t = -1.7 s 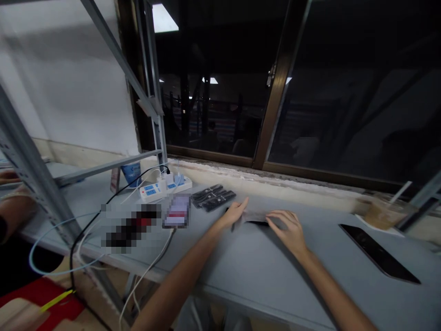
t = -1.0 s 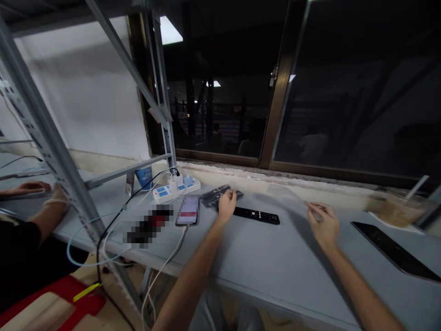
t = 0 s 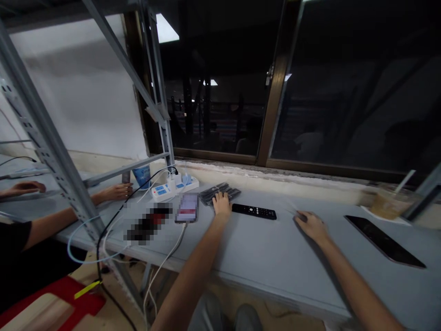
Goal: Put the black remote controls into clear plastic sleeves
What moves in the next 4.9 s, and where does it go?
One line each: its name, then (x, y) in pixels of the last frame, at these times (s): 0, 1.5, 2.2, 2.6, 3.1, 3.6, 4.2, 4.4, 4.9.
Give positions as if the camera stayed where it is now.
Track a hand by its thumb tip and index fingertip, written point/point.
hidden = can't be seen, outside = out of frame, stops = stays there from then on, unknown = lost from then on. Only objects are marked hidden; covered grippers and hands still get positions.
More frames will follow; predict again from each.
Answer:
black remote control: (225, 197) (248, 202) (247, 203) (252, 204) (256, 207) (277, 200) (268, 216) (261, 216) (258, 219)
clear plastic sleeve: (225, 197) (256, 202) (255, 203) (258, 204) (259, 207) (253, 197) (242, 187) (244, 188) (254, 199)
left hand: (230, 203)/(228, 196) (257, 211)/(250, 199) (257, 211)/(250, 200) (260, 213)/(255, 201) (262, 216)/(258, 203) (246, 199)/(241, 195) (233, 189)/(234, 194) (237, 190)/(234, 193) (246, 198)/(241, 199)
right hand: (296, 217)/(296, 213) (288, 203)/(282, 205) (281, 206)/(278, 206) (280, 210)/(276, 210) (277, 210)/(274, 212) (302, 198)/(297, 201) (290, 204)/(285, 204) (279, 209)/(276, 210) (272, 219)/(273, 219)

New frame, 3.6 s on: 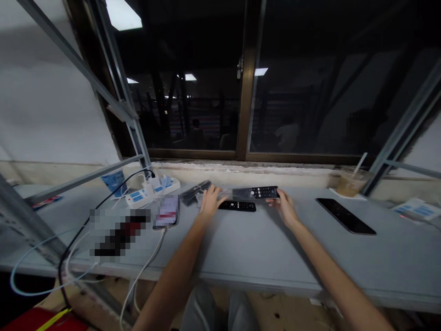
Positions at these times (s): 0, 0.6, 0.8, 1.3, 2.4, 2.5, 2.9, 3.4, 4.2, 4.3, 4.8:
black remote control: (256, 193) (247, 209) (240, 211) (239, 213) stops
black remote control: (197, 195) (197, 195) (197, 195) (197, 195) (197, 195) (197, 195) (197, 195) (197, 195) (203, 199) (205, 197) (233, 199)
clear plastic sleeve: (232, 193) (221, 184) (222, 185) (233, 195) (251, 194) (256, 193) (267, 194) (266, 199) (266, 199) (266, 199) hidden
clear plastic sleeve: (197, 195) (197, 195) (197, 195) (197, 195) (197, 195) (197, 195) (197, 195) (197, 195) (203, 199) (205, 197) (237, 198)
left hand: (227, 196)/(222, 192) (213, 187)/(215, 192) (217, 188)/(215, 191) (227, 195)/(222, 196) (242, 210)/(234, 189) (243, 214)/(234, 190) (247, 223)/(238, 200) (228, 198)/(221, 189) (209, 201)/(202, 197) (210, 199)/(204, 194) (238, 206)/(235, 196)
right hand: (277, 189)/(274, 192) (267, 196)/(263, 196) (257, 201)/(255, 203) (252, 211)/(253, 211) (276, 197)/(268, 191) (282, 195)/(275, 187) (278, 204)/(281, 194) (278, 200)/(274, 198) (277, 206)/(274, 203) (277, 205)/(274, 201) (267, 195)/(265, 195)

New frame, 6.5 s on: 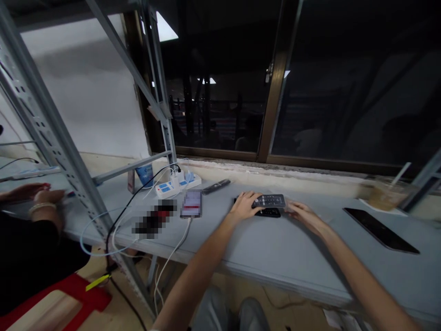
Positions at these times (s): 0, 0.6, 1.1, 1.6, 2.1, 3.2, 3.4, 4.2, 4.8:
black remote control: (262, 201) (263, 201) (264, 200) (262, 200) (267, 196) (275, 195) (290, 192) (276, 212) (264, 220)
clear plastic sleeve: (265, 201) (265, 201) (266, 200) (264, 200) (266, 196) (258, 195) (253, 192) (256, 176) (263, 183)
left hand: (265, 208)/(264, 196) (263, 208)/(264, 196) (265, 208)/(265, 195) (265, 207)/(264, 194) (259, 203)/(259, 189) (247, 191)/(242, 194) (239, 187)/(237, 191) (238, 184)/(238, 187) (248, 189)/(246, 195)
right hand: (285, 205)/(282, 205) (286, 207)/(281, 205) (287, 207)/(284, 206) (284, 206)/(279, 206) (289, 199)/(284, 198) (297, 197)/(293, 196) (313, 196)/(305, 195) (289, 198)/(285, 199) (282, 203)/(276, 199)

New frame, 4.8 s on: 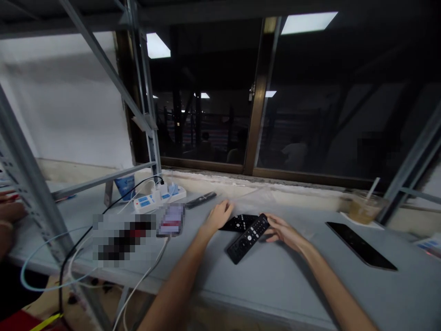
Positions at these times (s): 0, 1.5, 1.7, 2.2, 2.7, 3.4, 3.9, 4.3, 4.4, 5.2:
black remote control: (201, 200) (201, 200) (201, 200) (201, 200) (201, 200) (205, 203) (228, 204) (239, 211) (240, 212) (257, 203)
clear plastic sleeve: (247, 198) (257, 210) (309, 190) (267, 212) (272, 212) (272, 212) hidden hidden hidden hidden
clear plastic sleeve: (201, 200) (201, 200) (201, 200) (201, 200) (201, 200) (205, 203) (234, 201) (245, 211) (244, 212) (244, 203)
left hand: (232, 204)/(230, 209) (247, 219)/(240, 208) (250, 255)/(243, 216) (259, 253)/(258, 223) (214, 207)/(210, 200) (210, 205)/(202, 201) (227, 209)/(225, 199) (242, 218)/(237, 209) (245, 221)/(238, 210) (232, 207)/(229, 198)
right hand: (265, 219)/(259, 214) (276, 214)/(269, 209) (314, 207)/(313, 200) (274, 218)/(270, 214) (274, 221)/(270, 220) (275, 218)/(276, 219) (272, 209)/(267, 205) (269, 212)/(265, 214) (267, 216)/(263, 218) (280, 204)/(277, 206)

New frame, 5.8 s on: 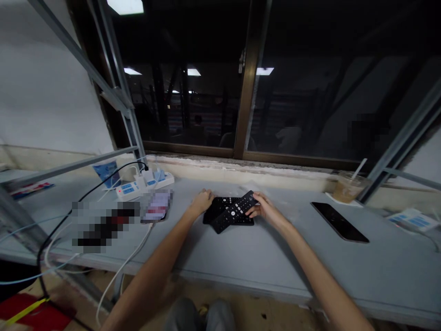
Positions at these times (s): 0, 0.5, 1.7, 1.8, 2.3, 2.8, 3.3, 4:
black remote control: (229, 200) (229, 200) (229, 200) (229, 200) (225, 196) (197, 189) (191, 186) (191, 186)
black remote control: (222, 208) (222, 208) (222, 208) (222, 208) (226, 205) (201, 194) (194, 191) (193, 191)
black remote control: (227, 220) (227, 220) (227, 220) (227, 220) (228, 213) (206, 199) (200, 194) (197, 196)
black remote control: (234, 211) (231, 228) (230, 232) (230, 232) (231, 222) (213, 203) (207, 197) (206, 198)
clear plastic sleeve: (219, 187) (220, 179) (256, 188) (267, 184) (259, 193) (257, 194) (244, 184) (222, 222)
left hand: (213, 196)/(212, 197) (212, 188)/(212, 188) (232, 237)/(232, 195) (230, 246)/(235, 205) (237, 232)/(232, 201) (221, 207)/(206, 189) (215, 203)/(213, 191) (209, 206)/(203, 198)
right hand: (252, 195)/(252, 196) (247, 226)/(248, 218) (277, 193)/(271, 186) (288, 191)/(283, 181) (267, 204)/(268, 202) (272, 203)/(271, 201) (257, 200)/(251, 194) (249, 217)/(239, 219)

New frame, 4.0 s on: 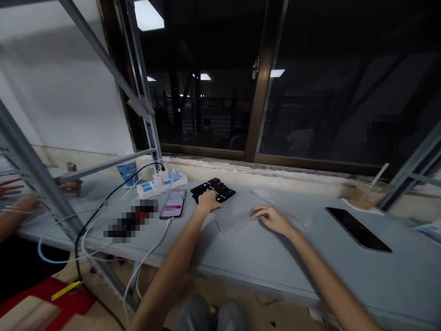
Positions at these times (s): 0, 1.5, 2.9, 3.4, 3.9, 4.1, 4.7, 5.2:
black remote control: (219, 198) (268, 189) (250, 197) (266, 188) (258, 193) (264, 193) (266, 199) (266, 203)
clear plastic sleeve: (236, 221) (234, 214) (219, 203) stops
left hand: (222, 206)/(216, 198) (258, 236)/(257, 219) (230, 200)/(230, 201) (237, 202)/(232, 200) (228, 200)/(231, 201) (233, 199)/(233, 199) (245, 208)/(241, 200) (250, 214)/(246, 205)
right hand: (262, 218)/(251, 220) (280, 194)/(275, 195) (268, 209)/(254, 197) (282, 202)/(268, 196) (269, 198)/(271, 191) (278, 193)/(279, 191) (283, 195)/(282, 192) (283, 196)/(280, 191)

